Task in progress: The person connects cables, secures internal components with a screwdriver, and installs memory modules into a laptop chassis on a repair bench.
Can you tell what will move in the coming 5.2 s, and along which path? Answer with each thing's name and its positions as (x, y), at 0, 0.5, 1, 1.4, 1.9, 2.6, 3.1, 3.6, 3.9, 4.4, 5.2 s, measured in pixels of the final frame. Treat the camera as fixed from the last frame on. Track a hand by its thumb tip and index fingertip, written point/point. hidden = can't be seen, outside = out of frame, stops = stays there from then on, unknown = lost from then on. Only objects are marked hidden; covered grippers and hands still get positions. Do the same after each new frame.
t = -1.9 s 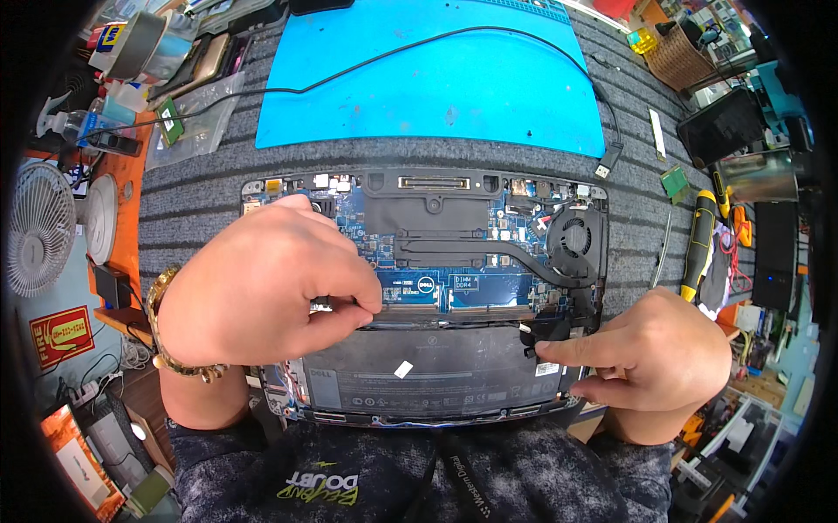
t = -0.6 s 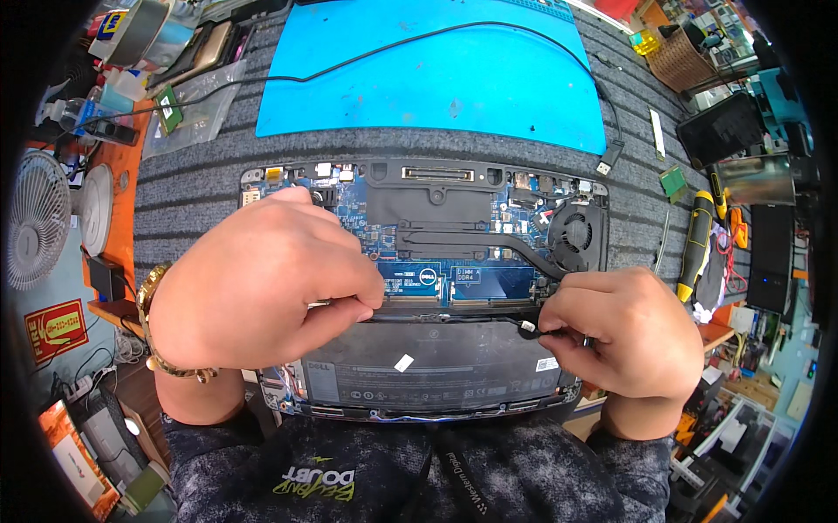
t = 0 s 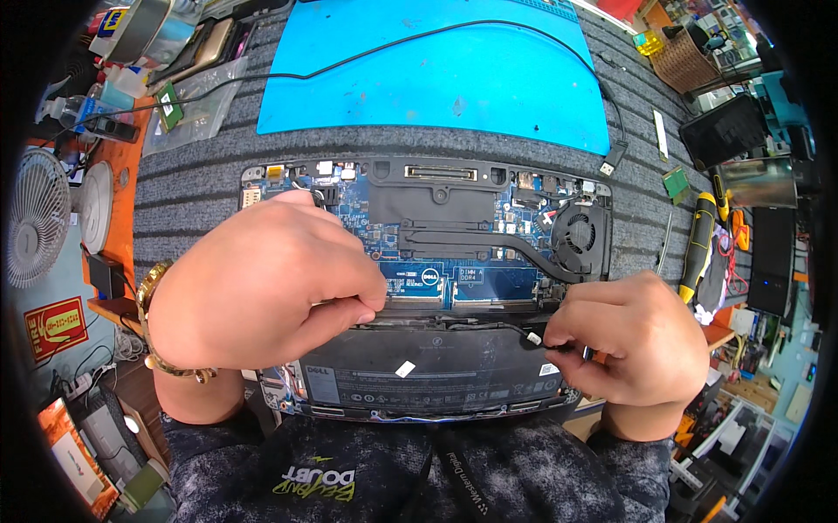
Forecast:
black battery cable with white tag: (461, 326) (460, 323) (459, 322) (459, 321) (460, 317) (488, 317) (482, 318) (489, 315) (485, 315) (488, 314) (463, 328)
left hand: (355, 313)/(358, 313) (361, 317)/(350, 311) (363, 313)/(333, 306) (369, 312)/(331, 303) (385, 347)/(334, 315) (416, 396)/(457, 338) (416, 401)/(469, 344) (410, 395)/(461, 323) (411, 395)/(457, 318) (412, 394)/(458, 321) (423, 369)/(453, 301)
right hand: (562, 354)/(561, 341) (563, 356)/(559, 342) (565, 356)/(557, 342) (560, 350)/(556, 338) (555, 335)/(565, 315) (555, 328)/(565, 305) (551, 357)/(555, 341) (557, 347)/(544, 325) (563, 352)/(548, 329) (565, 352)/(541, 317) (682, 233)/(699, 233)

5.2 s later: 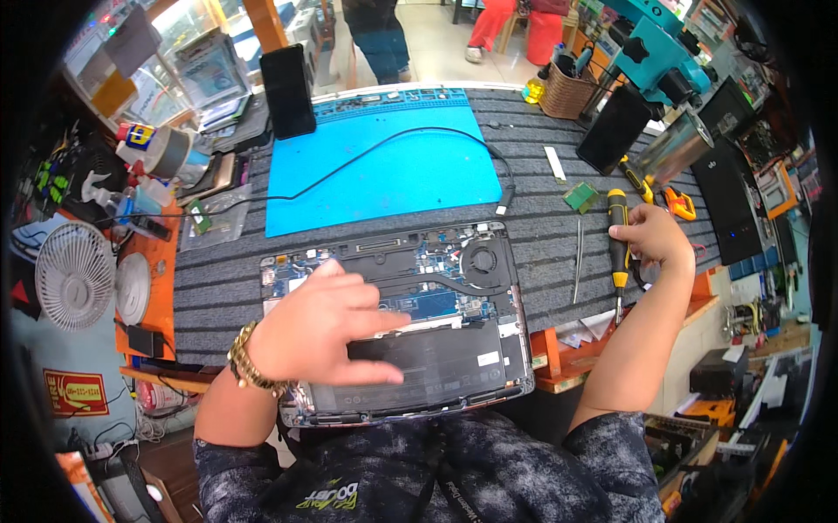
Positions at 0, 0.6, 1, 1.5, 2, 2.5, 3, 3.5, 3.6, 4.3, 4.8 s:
yellow and black electric screwdriver: (618, 241) (657, 202) (642, 163) (570, 167) (577, 167) (581, 166) (635, 171) (613, 283) (604, 288) (541, 305) (519, 319)
tiny screw: hidden hidden hidden (416, 216) (418, 205) (424, 195) (482, 199) hidden hidden hidden hidden
left hand: (393, 378)/(401, 324) (377, 120)/(377, 114) (386, 111)/(382, 109) (415, 204)/(415, 209) (411, 205)/(412, 205) (417, 201)/(416, 203) (473, 328)/(469, 294) (441, 305)/(433, 300) stops
right hand: (612, 234)/(632, 226) (654, 189)/(640, 167) (659, 162)/(637, 124) (572, 165)/(574, 118) (579, 168)/(584, 120) (585, 167)/(592, 119) (664, 174)/(648, 117) (601, 322)/(610, 194) (584, 331)/(593, 209) (521, 359)/(533, 260) (488, 370)/(490, 280)

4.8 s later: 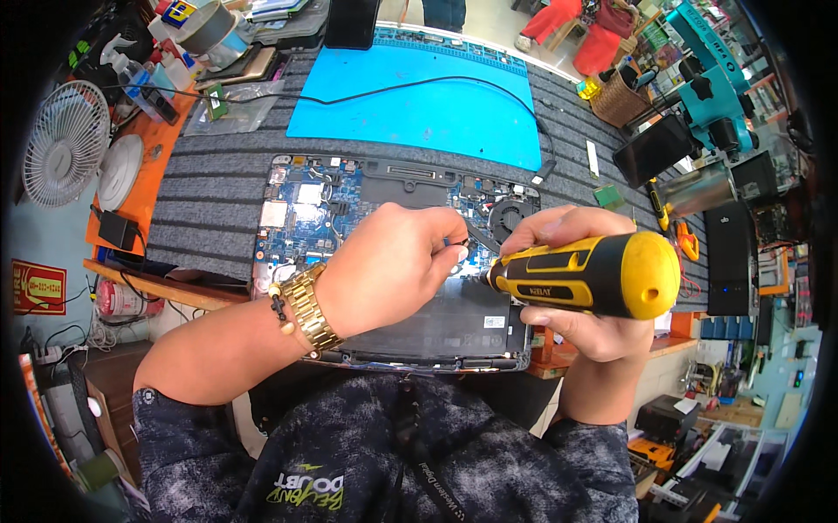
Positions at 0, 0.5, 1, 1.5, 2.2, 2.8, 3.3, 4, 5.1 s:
yellow and black electric screwdriver: (576, 275) (573, 261) (605, 246) (663, 161) (641, 155) (598, 124) (618, 126) (434, 211) (406, 236)
tiny screw: hidden hidden hidden hidden (450, 75) (400, 118) (386, 125) (307, 263) hidden
left hand: (459, 253)/(454, 246) (458, 253)/(454, 246) (464, 254)/(458, 246) (425, 67)/(422, 60) (442, 75)/(428, 72) (390, 120)/(395, 121) (367, 175)/(368, 132) (327, 267)/(364, 151) (324, 273)/(362, 160)
right hand: (510, 330)/(545, 231) (515, 322)/(542, 224) (576, 305)/(588, 199) (686, 174)/(675, 140) (645, 160)/(651, 132) (604, 136)/(632, 89) (618, 135)/(652, 81) (373, 276)/(417, 160) (350, 310)/(376, 185)

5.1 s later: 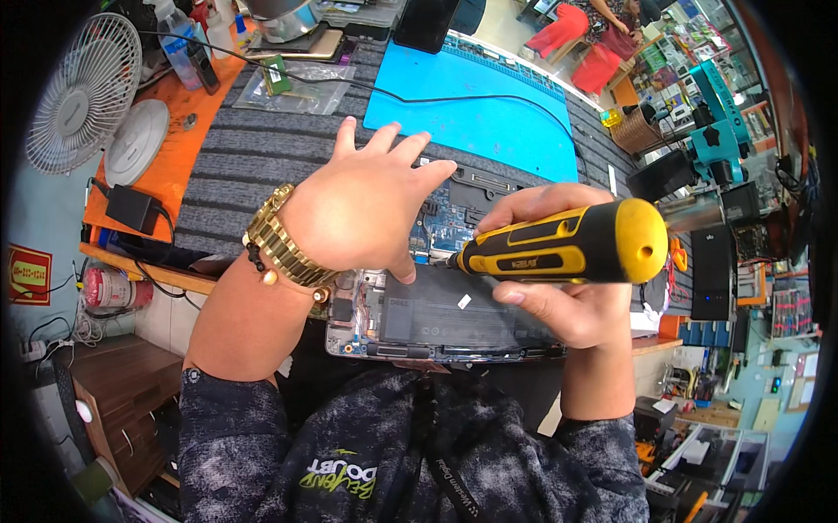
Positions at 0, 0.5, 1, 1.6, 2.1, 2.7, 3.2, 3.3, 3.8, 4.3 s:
yellow and black electric screwdriver: (553, 245) (548, 242) (548, 246) (669, 155) (634, 160) (630, 165) (611, 162) (610, 161) (607, 161) (618, 165)
tiny screw: hidden hidden hidden hidden (539, 166) (517, 171) hidden hidden hidden hidden
left hand: (394, 270)/(442, 163) (396, 270)/(442, 165) (395, 272)/(442, 165) (434, 187)/(439, 134) (445, 157)/(439, 136) (482, 175)/(488, 152) (497, 181)/(485, 171) (497, 177)/(486, 170) (496, 183)/(485, 172) (482, 183)/(478, 171)
right hand: (484, 305)/(529, 200) (476, 294)/(516, 204) (477, 300)/(512, 211) (660, 148)/(679, 140) (620, 157)/(637, 144) (632, 168)/(638, 144) (614, 169)/(620, 142) stops

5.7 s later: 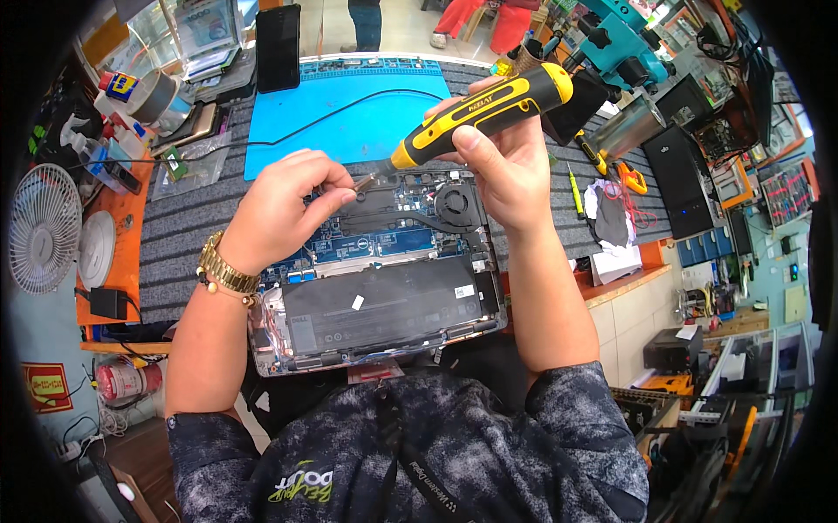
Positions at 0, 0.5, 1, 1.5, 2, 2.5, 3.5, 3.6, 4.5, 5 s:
yellow and black electric screwdriver: (475, 120) (599, 195) (559, 205) (556, 208) (554, 211) (552, 212) (574, 179) (577, 178) (581, 191) (581, 191)
green memory module: hidden (529, 157) (529, 157) (529, 157) (529, 157) (529, 157) (529, 157) (529, 157) (541, 136) (353, 202)
tiny screw: (355, 194) (478, 230) hidden hidden hidden hidden hidden hidden hidden hidden
left hand: (347, 198)/(339, 188) (338, 184)/(324, 157) (334, 180)/(320, 156) (335, 180)/(320, 158) (334, 181)/(321, 158) (338, 181)/(320, 162) (320, 165)/(304, 153) (320, 164)/(303, 152) (310, 161)/(300, 150) (344, 175)/(356, 149)
right hand: (458, 130)/(474, 81) (575, 226)/(601, 154) (530, 236)/(554, 171) (525, 240)/(549, 175) (519, 249)/(543, 181) (519, 250)/(543, 180) (564, 181)/(582, 174) (568, 183)/(588, 173) (544, 149)/(559, 122) (420, 226)/(391, 128)

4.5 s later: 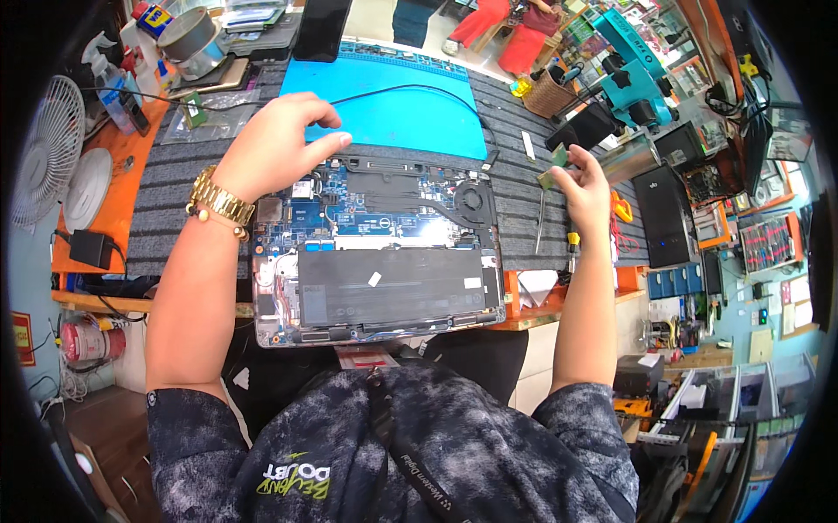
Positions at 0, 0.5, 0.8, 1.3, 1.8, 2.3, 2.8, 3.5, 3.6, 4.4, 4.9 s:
green memory module: (559, 158) (422, 179) (372, 159) (360, 200) (363, 209) (363, 216) (363, 223) (360, 237) stops
left hand: (341, 139)/(330, 127) (385, 157)/(396, 136) (371, 149)/(381, 124) (342, 202)/(347, 195) (335, 210)/(341, 205) (337, 217)/(341, 214) (337, 229)/(339, 221) (330, 270)/(333, 241) (332, 270)/(334, 244) (352, 241)/(346, 211) (353, 218)/(343, 198)
right hand: (550, 170)/(566, 149) (443, 220)/(441, 123) (409, 199)/(399, 95) (388, 209)/(381, 201) (384, 215)/(377, 206) (386, 221)/(380, 214) (390, 238)/(378, 219) (386, 264)/(380, 242) (385, 262)/(381, 240) (550, 149)/(552, 149) (542, 192)/(562, 175)

